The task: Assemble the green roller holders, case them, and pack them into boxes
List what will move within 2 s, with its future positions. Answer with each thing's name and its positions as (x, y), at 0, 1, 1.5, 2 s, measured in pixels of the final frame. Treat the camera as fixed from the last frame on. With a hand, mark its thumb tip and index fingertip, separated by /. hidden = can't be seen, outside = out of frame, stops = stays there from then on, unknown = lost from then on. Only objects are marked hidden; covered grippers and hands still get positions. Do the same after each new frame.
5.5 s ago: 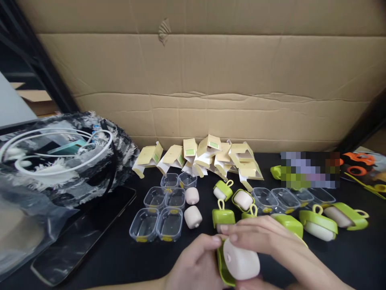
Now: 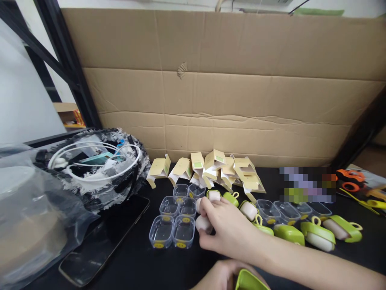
pale pink roller: (203, 225) (251, 255) (250, 262) (249, 270)
green roller holder: (250, 282) (237, 261) (235, 272) (236, 279)
left hand: outside (232, 237)/(249, 249) (233, 247)/(238, 254) (243, 248)/(252, 246)
right hand: (210, 230)/(203, 220) (255, 277)/(235, 234) unknown

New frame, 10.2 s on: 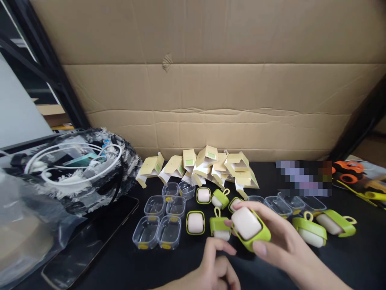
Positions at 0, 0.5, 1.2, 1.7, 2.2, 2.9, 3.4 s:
pale pink roller: (245, 223) (248, 227) (253, 234) hidden hidden hidden hidden
green roller holder: (250, 228) (240, 208) (250, 221) (234, 270) (235, 277) (232, 279) (231, 278)
clear plastic case: (169, 232) (169, 231) (229, 277) (222, 281) (220, 283) stops
left hand: outside/(240, 260) (166, 248)/(173, 239) outside/(241, 269) outside/(221, 255) outside/(221, 248) outside/(228, 253) outside/(229, 269)
right hand: (246, 244)/(234, 210) (245, 223)/(243, 193) (267, 230)/(238, 208) outside/(229, 272) outside/(228, 279) outside/(224, 280) outside/(223, 277)

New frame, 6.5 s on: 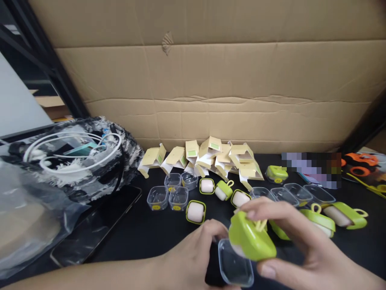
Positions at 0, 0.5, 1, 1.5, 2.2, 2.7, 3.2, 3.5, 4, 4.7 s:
green holder with roller: (251, 237) (236, 244) (235, 248) (234, 248) (290, 155) (292, 169) (289, 171) stops
green holder with roller: (256, 221) (256, 221) (256, 221) (256, 221) (256, 221) (256, 221) (256, 221) (255, 223) (260, 232) (263, 242)
clear plastic case: (235, 263) (224, 254) (222, 254) (221, 253) (282, 160) (291, 174) (287, 175) hidden hidden hidden
left hand: outside/(228, 238) (239, 289)/(225, 225) (235, 289)/(224, 216) (235, 287)/(225, 210) (230, 281)/(223, 217) (226, 260)/(227, 219) (231, 274)/(234, 234) (215, 243)/(230, 236) (194, 213)/(208, 198) (171, 196)/(188, 183)
right hand: (256, 260)/(252, 215) (242, 265)/(233, 228) (239, 266)/(226, 241) (234, 272)/(226, 241) (296, 167)/(293, 147) (289, 173)/(285, 166) (286, 170)/(279, 159) (264, 241)/(250, 222) (279, 247)/(256, 239) (282, 255)/(258, 243)

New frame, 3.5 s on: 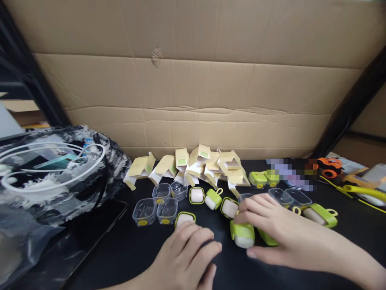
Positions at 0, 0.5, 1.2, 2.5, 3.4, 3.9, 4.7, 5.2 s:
green roller holder: (185, 220) (185, 220) (185, 220) (185, 220) (185, 220) (185, 220) (186, 228) (224, 217)
green holder with roller: (242, 233) (247, 242) (251, 253) (227, 268) (224, 270) (170, 198) (151, 222) (151, 222)
clear plastic case: (167, 210) (168, 209) (171, 208) (213, 274) (213, 279) (166, 209) (151, 231) (151, 231)
clear plastic case: (145, 212) (145, 212) (145, 212) (145, 212) (132, 242) (126, 258) outside (217, 264)
left hand: (205, 258)/(219, 249) (183, 227)/(197, 210) (159, 210)/(177, 195) outside/(213, 240) (170, 230)/(178, 214) (110, 266)/(145, 221) outside outside/(220, 244)
right hand: (252, 250)/(239, 232) (266, 255)/(245, 249) (269, 264)/(247, 253) outside/(217, 262) outside/(218, 272) (171, 212)/(173, 196) (201, 230)/(181, 227) (227, 226)/(217, 204)

